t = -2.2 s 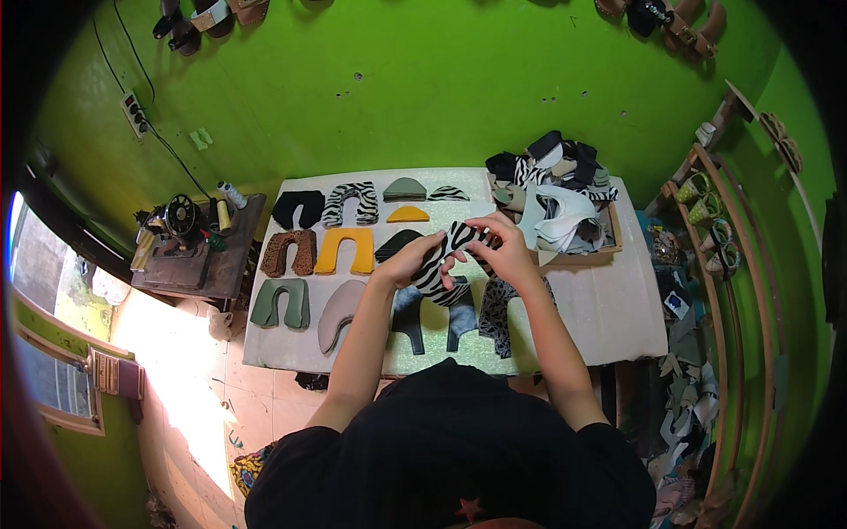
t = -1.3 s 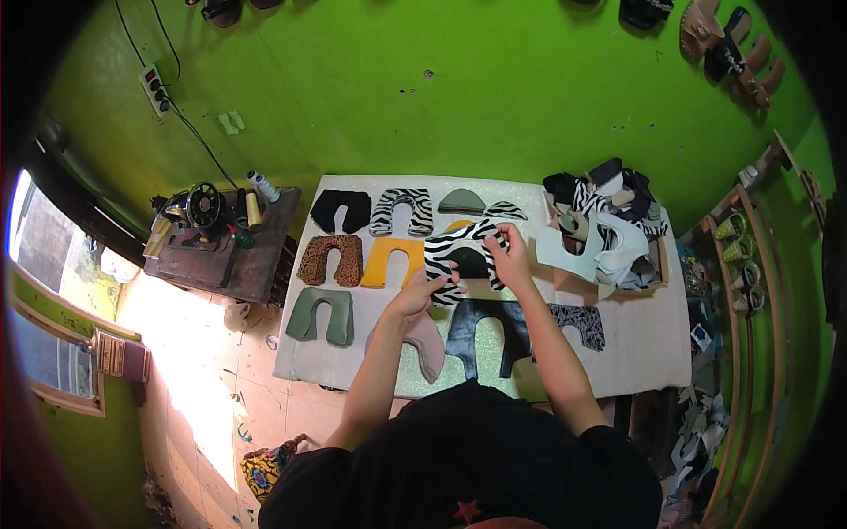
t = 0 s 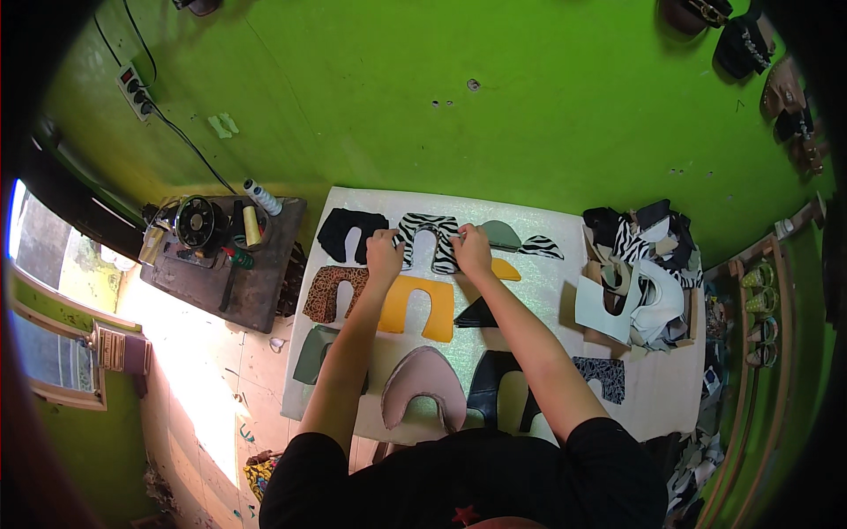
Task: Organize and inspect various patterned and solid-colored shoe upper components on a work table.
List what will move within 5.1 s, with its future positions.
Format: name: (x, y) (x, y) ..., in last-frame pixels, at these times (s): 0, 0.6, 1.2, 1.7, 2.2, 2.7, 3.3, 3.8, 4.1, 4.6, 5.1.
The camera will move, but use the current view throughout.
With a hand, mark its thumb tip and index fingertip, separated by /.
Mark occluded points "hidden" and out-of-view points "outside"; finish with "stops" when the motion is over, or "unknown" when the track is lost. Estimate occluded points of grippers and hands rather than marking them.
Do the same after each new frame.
zebra-print U-shaped upper: (687, 276) (687, 276) (687, 276) (687, 276) (687, 276) (687, 276) (687, 276) (690, 278) (704, 290) (665, 330) (623, 351)
left hand: (400, 246)/(396, 231) (420, 265)/(414, 248) (545, 339)/(549, 317) (624, 366)/(629, 349) (659, 353)/(659, 334) (659, 342)/(659, 313) unknown
right hand: (455, 240)/(459, 233) (464, 295)/(471, 277) (582, 357)/(587, 349) (644, 373)/(647, 367) (672, 327)/(682, 314) (666, 297)/(666, 287) (658, 299)/(665, 287) (695, 281)/(690, 276) (715, 292)/(713, 282) (650, 363)/(670, 336) (618, 373)/(631, 358)

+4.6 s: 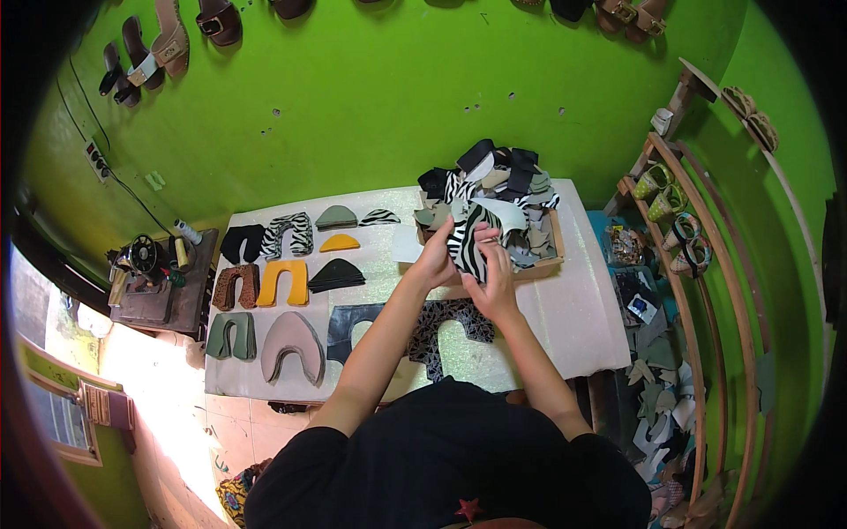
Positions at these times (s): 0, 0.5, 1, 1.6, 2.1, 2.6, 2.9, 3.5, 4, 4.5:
zebra-print U-shaped upper: (468, 238) (433, 271) (410, 278) (373, 269) (363, 273) (334, 281) (323, 274) (295, 233) (295, 226) (286, 225)
pale grey U-shaped upper: (410, 245) (410, 245) (447, 248) (442, 254) stops
left hand: (453, 214)/(487, 223) (433, 248)/(450, 251) (395, 255)/(421, 269) (375, 265)/(392, 275) (348, 291)/(368, 282) (323, 289)/(333, 286) (305, 283)/(311, 269) (281, 267)/(283, 260) (279, 249)/(276, 245) (279, 250)/(276, 241)
right hand: (465, 275)/(483, 243) (440, 295)/(446, 277) (424, 283)/(425, 270) (409, 287)/(412, 279) (378, 292)/(394, 263) (361, 292)/(373, 270) (356, 289)/(359, 279) (319, 236)/(324, 227) (315, 232)/(321, 221) (305, 247)/(308, 231)

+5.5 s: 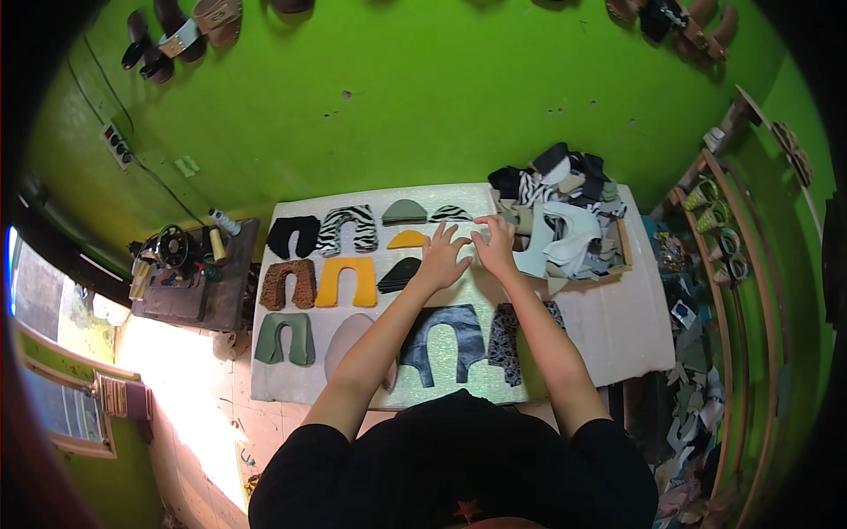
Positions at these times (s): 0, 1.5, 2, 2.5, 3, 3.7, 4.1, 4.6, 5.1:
zebra-print half-moon piece: (543, 193) (539, 196) (524, 180) (501, 177) (520, 193) (509, 238) (501, 255) (496, 245) (491, 237)
zebra-print half-moon piece: (528, 188) (528, 188) (558, 162) (528, 175) stops
left hand: (470, 262)/(467, 242) (541, 211)/(522, 192) (518, 192)/(512, 186) (493, 185)/(487, 185) (515, 214)/(508, 211) (499, 236)/(501, 224) (497, 255)/(502, 250) (495, 256)/(500, 247) (485, 245)/(480, 229)
right hand: (474, 235)/(478, 222) (556, 179)/(566, 168) (566, 176)/(566, 171) (542, 189)/(540, 177) (522, 212)/(520, 202) (519, 240)/(523, 222) (507, 253)/(509, 236) (511, 247)/(503, 227) (502, 245)/(510, 230)

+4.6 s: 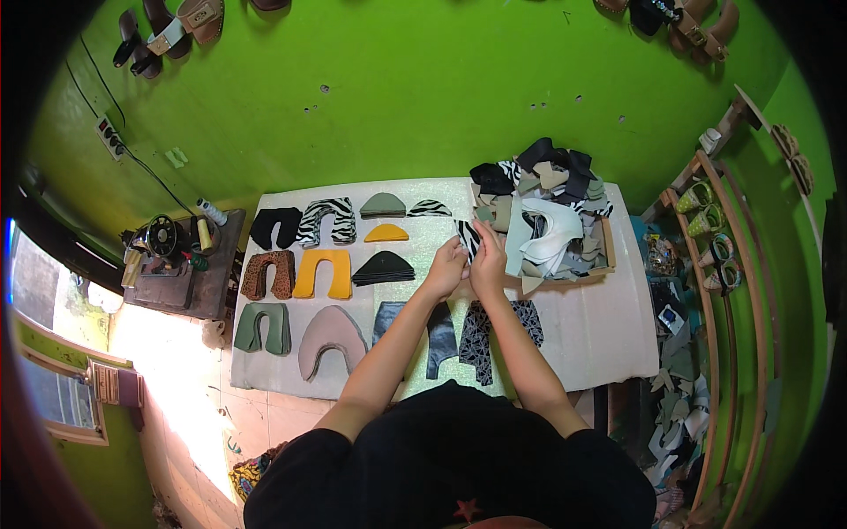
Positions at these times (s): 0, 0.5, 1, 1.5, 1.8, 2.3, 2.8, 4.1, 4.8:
zebra-print half-moon piece: (468, 241) (464, 233) (456, 231) (458, 231) (457, 226) (454, 222) (452, 225) (427, 223) (433, 222)
zebra-print half-moon piece: (510, 169) (510, 169) (510, 169) (510, 169) (510, 169) (510, 169) (510, 169) (512, 172) (437, 208)
left hand: (468, 251)/(474, 243) (458, 241)/(454, 223) (450, 241)/(440, 219) (453, 240)/(440, 216) (453, 240)/(438, 214) (450, 241)/(434, 216) (446, 232)/(435, 214) (411, 234)/(408, 232) (416, 231)/(423, 223)
right hand: (484, 243)/(477, 222) (475, 241)/(484, 226) (469, 246)/(478, 238) (473, 242)/(480, 230) (465, 245)/(477, 229) (458, 244)/(475, 233) (455, 247)/(472, 239) (513, 179)/(521, 185) (460, 216)/(462, 215)

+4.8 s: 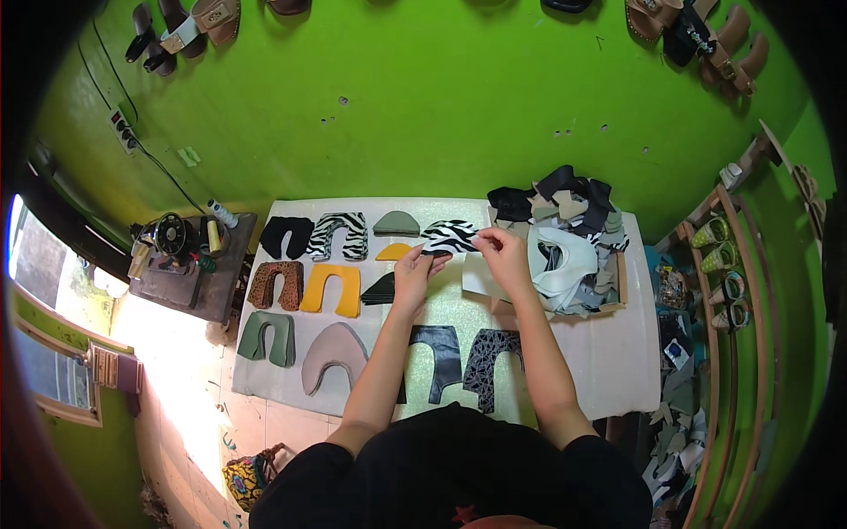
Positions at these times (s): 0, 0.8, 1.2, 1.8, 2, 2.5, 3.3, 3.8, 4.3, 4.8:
zebra-print half-moon piece: (447, 245) (450, 249) (450, 247) (433, 247) (436, 223) (443, 226) (440, 228) (436, 227) (443, 226) (443, 226)
zebra-print half-moon piece: (453, 233) (453, 242) (451, 242) (433, 243) (436, 220) (444, 224) (441, 226) (436, 225) (443, 225) (443, 225)
left hand: (429, 253)/(437, 245) (424, 253)/(436, 243) (428, 250)/(432, 245) (411, 257)/(404, 256) (406, 239)/(403, 234) (451, 264)/(438, 247) (453, 263)/(434, 247) (399, 262)/(397, 246) (390, 255)/(398, 240) (392, 259)/(399, 242)
right hand: (476, 242)/(478, 240) (482, 242)/(488, 244) (474, 245)/(482, 240) (448, 252)/(454, 243) (452, 226)/(458, 219) (458, 224)/(461, 220) (458, 224)/(457, 220) (449, 228)/(447, 224) (419, 266)/(425, 258) (418, 266)/(425, 259)

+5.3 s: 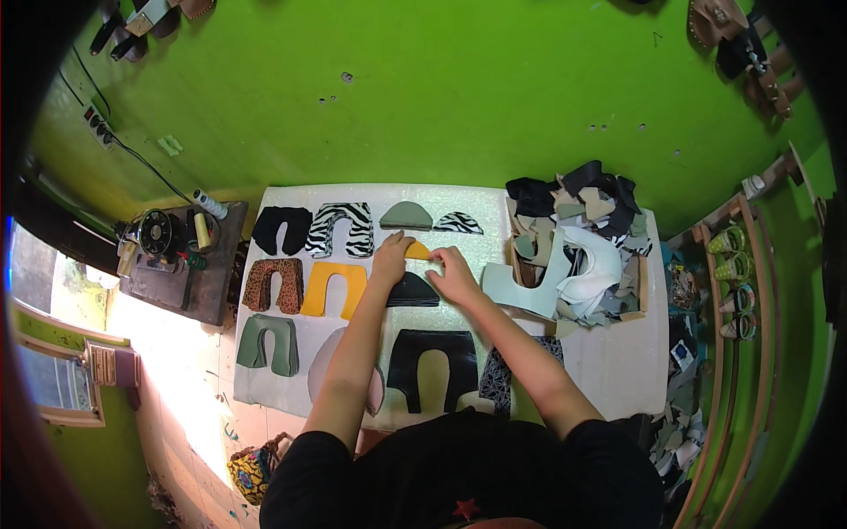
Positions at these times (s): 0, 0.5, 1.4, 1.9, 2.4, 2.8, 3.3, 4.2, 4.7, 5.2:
pale grey U-shaped upper: (525, 292) (525, 292) (525, 292) (525, 292) (593, 331) (601, 331) (611, 323) (615, 310) (650, 303) (675, 294)
left hand: (402, 259)/(411, 240) (497, 293)/(500, 273) (559, 318)/(550, 299) (552, 291)/(557, 277) (555, 290)/(558, 277) (560, 286)/(564, 270) (563, 266)/(568, 255) (549, 280)/(557, 275) (579, 244)/(579, 238) (594, 224)/(595, 219)
right hand: (430, 274)/(434, 257) (526, 300)/(525, 297) (600, 278)/(607, 268) (601, 277)/(605, 264) (598, 284)/(604, 272) (596, 288)/(602, 279) (594, 290)/(598, 282) (591, 291)/(599, 283) (589, 295)/(591, 288) (576, 285)/(585, 262)

